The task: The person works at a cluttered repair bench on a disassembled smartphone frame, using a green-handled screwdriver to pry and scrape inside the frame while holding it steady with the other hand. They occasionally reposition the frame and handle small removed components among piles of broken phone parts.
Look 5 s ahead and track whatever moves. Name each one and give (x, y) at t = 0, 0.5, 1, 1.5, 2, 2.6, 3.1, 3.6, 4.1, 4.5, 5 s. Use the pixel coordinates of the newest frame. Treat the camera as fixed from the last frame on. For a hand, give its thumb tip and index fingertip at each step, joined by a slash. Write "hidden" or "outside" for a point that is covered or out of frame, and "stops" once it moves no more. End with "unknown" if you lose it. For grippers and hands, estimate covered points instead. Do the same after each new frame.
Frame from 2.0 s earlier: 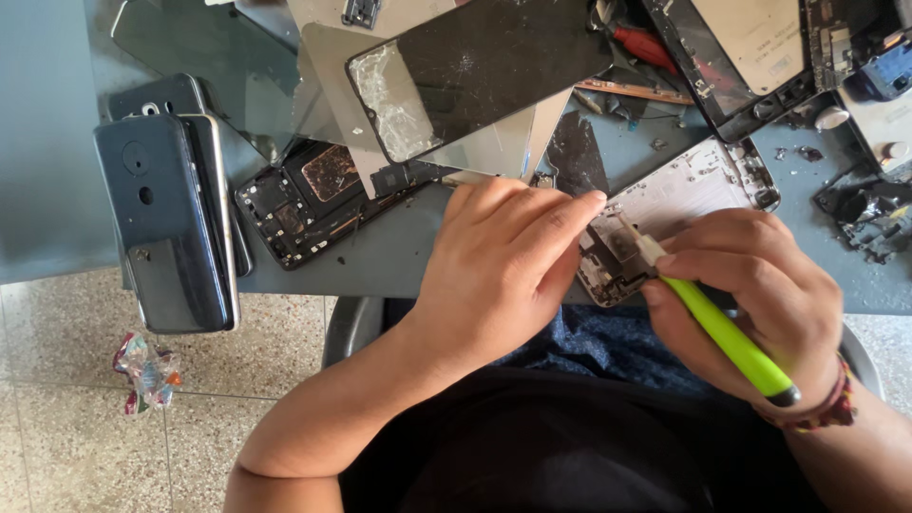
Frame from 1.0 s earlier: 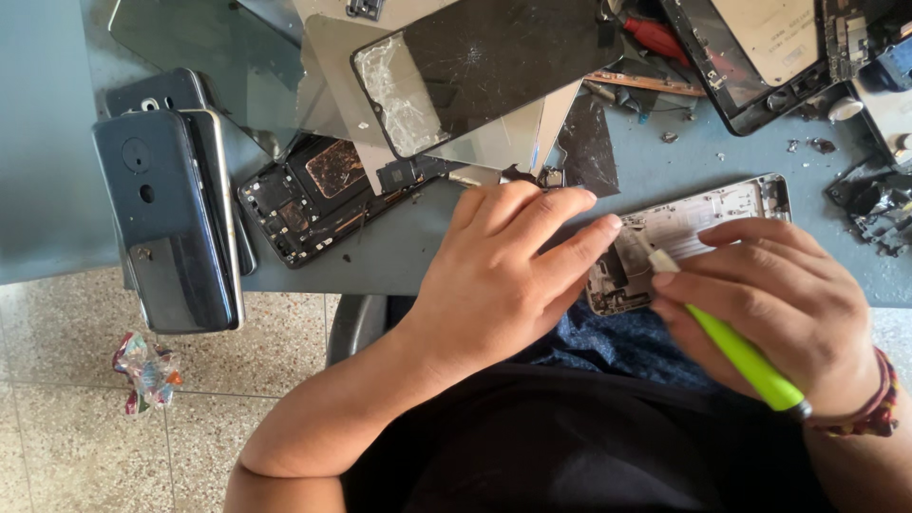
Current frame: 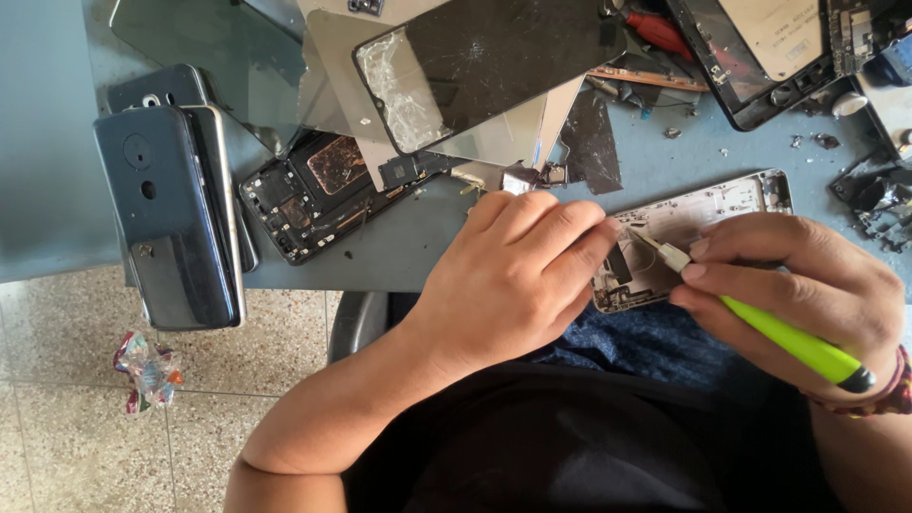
green-handled screwdriver: (755, 316) (765, 346) (713, 369) (703, 338) (698, 317) (687, 307) (684, 304) (745, 324) (733, 273) (848, 339) (779, 385)
thin metal screwdriver bit: (646, 238) (662, 245) (625, 281) (713, 246) (731, 221) (728, 213) (722, 210) (736, 206) (755, 162) (710, 241) (668, 313)
left hand: (591, 277)/(606, 229) (587, 270)/(601, 248) (576, 271)/(592, 257) (572, 303)/(599, 255) (601, 298)/(606, 254) (600, 296)/(604, 258) (601, 281)/(616, 241) stops
right hand: (673, 299)/(698, 273) (677, 309)/(712, 288) (650, 346)/(672, 332) (642, 316)/(650, 300) (626, 314)/(644, 267) (621, 307)/(634, 267) (615, 303)/(633, 263) (671, 292)/(675, 260) (670, 238)/(675, 210) (778, 266)/(773, 241) (710, 366)/(775, 356)

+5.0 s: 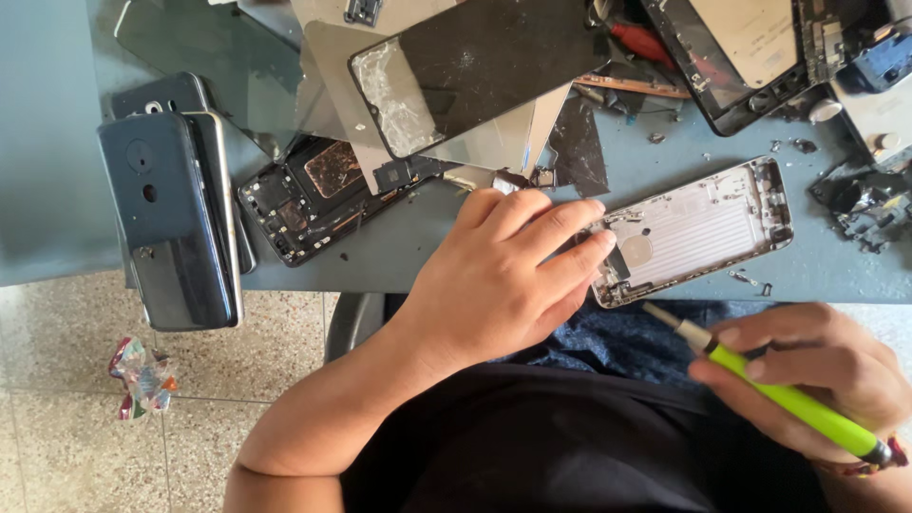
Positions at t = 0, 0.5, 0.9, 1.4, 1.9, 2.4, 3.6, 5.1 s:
green-handled screwdriver: (770, 385) (732, 326) (714, 311) (708, 306) (705, 307) (701, 308) (703, 312) (706, 234)
thin metal screwdriver bit: (661, 315) (655, 249) (642, 235) (639, 232) (633, 232) (627, 233) (626, 235) (728, 127)
left hand: (592, 281)/(604, 241) (587, 278)/(602, 225) (587, 256)/(607, 216) (608, 234)/(594, 235) (598, 233)/(586, 235) (594, 243)/(586, 237) (599, 238)/(583, 242) (584, 238)/(586, 229)
right hand: (703, 367)/(766, 356) (694, 319)/(724, 309) (680, 310)/(703, 295) (669, 307)/(696, 293) (665, 307)/(692, 297) (663, 306)/(690, 295) (659, 309)/(690, 297) (648, 231)/(655, 210)

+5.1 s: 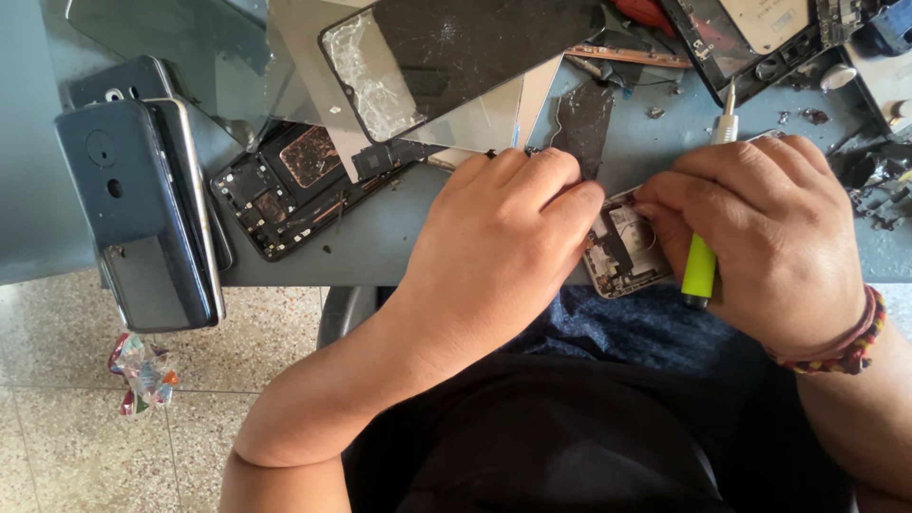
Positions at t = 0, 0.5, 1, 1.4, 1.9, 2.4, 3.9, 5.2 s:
green-handled screwdriver: (708, 214) (711, 212) (706, 215) (756, 255) (717, 299) (693, 289) (689, 293) (680, 293)
silver smartphone frame: (681, 215) (686, 209) (688, 205) stops
thin metal screwdriver bit: (731, 98) (746, 99) (756, 105) (780, 124) (658, 209) (637, 203) (631, 209) (623, 210)
left hand: (580, 222)/(581, 212) (594, 232)/(605, 203) (606, 214)/(629, 133) (604, 215)/(622, 123) (605, 211)/(625, 125) (605, 211)/(630, 122) (606, 201)/(622, 133) (605, 206)/(626, 141)
right hand: (646, 212)/(654, 189) (647, 204)/(661, 182) (636, 200)/(660, 178) (677, 225)/(697, 214) (678, 296)/(712, 291) (655, 283)/(680, 281) (651, 288)/(673, 286) (639, 286)/(665, 283)

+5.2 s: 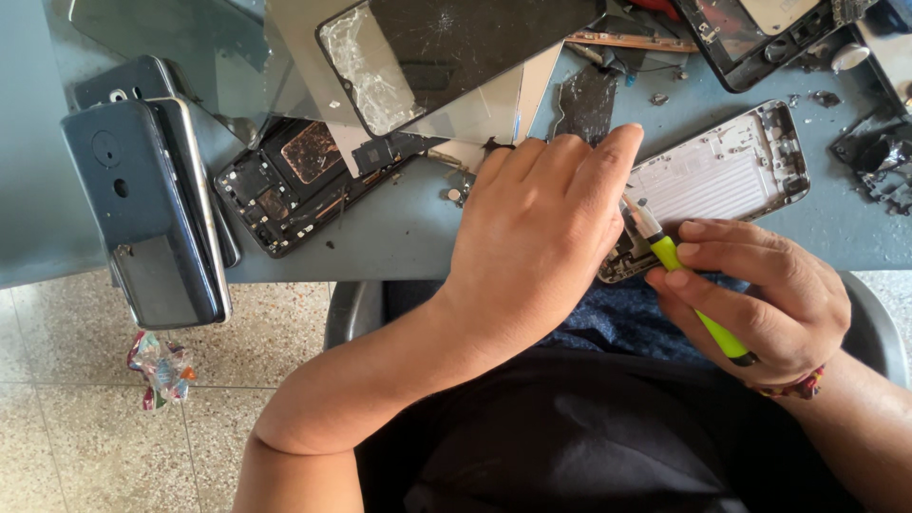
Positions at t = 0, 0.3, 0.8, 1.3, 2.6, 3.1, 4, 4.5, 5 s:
green-handled screwdriver: (688, 284) (689, 283) (702, 281) (694, 274) (802, 240) (798, 249) (885, 196) (886, 197) (856, 264)
thin metal screwdriver bit: (628, 200) (632, 202) (646, 194) (644, 184) (829, 130) (806, 142) (851, 128) (858, 134) (774, 210)
left hand: (610, 196)/(630, 129) (618, 207)/(622, 176) (619, 207)/(610, 193) (622, 209)/(610, 194) (611, 211)/(600, 201) (603, 201)/(611, 160) (596, 200)/(621, 147) (585, 200)/(613, 145) (546, 227)/(558, 190)
right hand: (646, 277)/(672, 273) (647, 275)/(674, 271) (658, 277)/(691, 272) (665, 271)/(685, 266) (702, 261)/(720, 259) (719, 270)/(718, 267) (825, 241)/(844, 224) (850, 237)/(866, 217) (863, 293)/(869, 271)

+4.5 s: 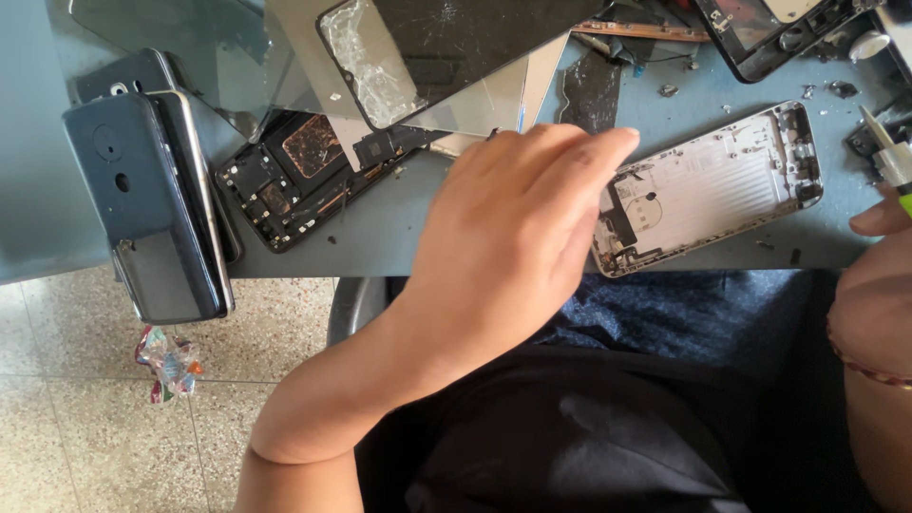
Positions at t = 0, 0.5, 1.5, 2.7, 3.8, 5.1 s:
green-handled screwdriver: (903, 192) (871, 261) (651, 335) (611, 311) (658, 332) (655, 318)
thin metal screwdriver bit: (875, 127) (786, 206) (610, 245) (876, 301) (767, 316) (709, 313)
left hand: (593, 195)/(621, 138) (552, 222)/(565, 184) (605, 295)/(630, 279) (675, 331)/(682, 293) (677, 360)/(675, 336) (677, 348)/(657, 320)
right hand: (865, 234)/(881, 212) (877, 291)/(884, 269) (725, 386)/(715, 322) outside/(881, 261) (872, 321)/(823, 299) (738, 328)/(757, 315)

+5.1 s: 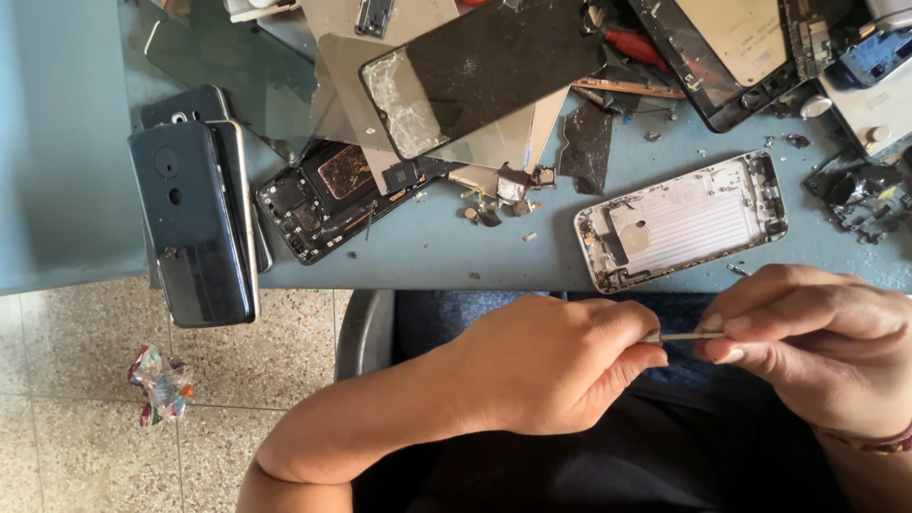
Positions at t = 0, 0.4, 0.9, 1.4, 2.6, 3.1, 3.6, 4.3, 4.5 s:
green-handled screwdriver: (644, 338) (655, 339) (657, 328) (658, 338) (686, 350) (707, 360) (717, 271) (727, 270) (726, 270)
thin metal screwdriver bit: (694, 336) (695, 336) (675, 327) (678, 338) (621, 271) (622, 283) (606, 210) stops
left hand: (664, 365)/(646, 341) (666, 365)/(656, 342) (663, 358)/(649, 335) (667, 365)/(664, 338) (600, 277)/(629, 269) (593, 271)/(616, 269) (528, 192)/(540, 161) (559, 181)/(540, 179) (556, 178)/(546, 181)
right hand: (721, 351)/(737, 338) (730, 350)/(742, 336) (695, 346)/(686, 317) (685, 348)/(691, 323) (664, 363)/(687, 354) (695, 377)/(728, 365) (695, 277)/(712, 263) (708, 274)/(723, 259) (706, 269)/(722, 257)

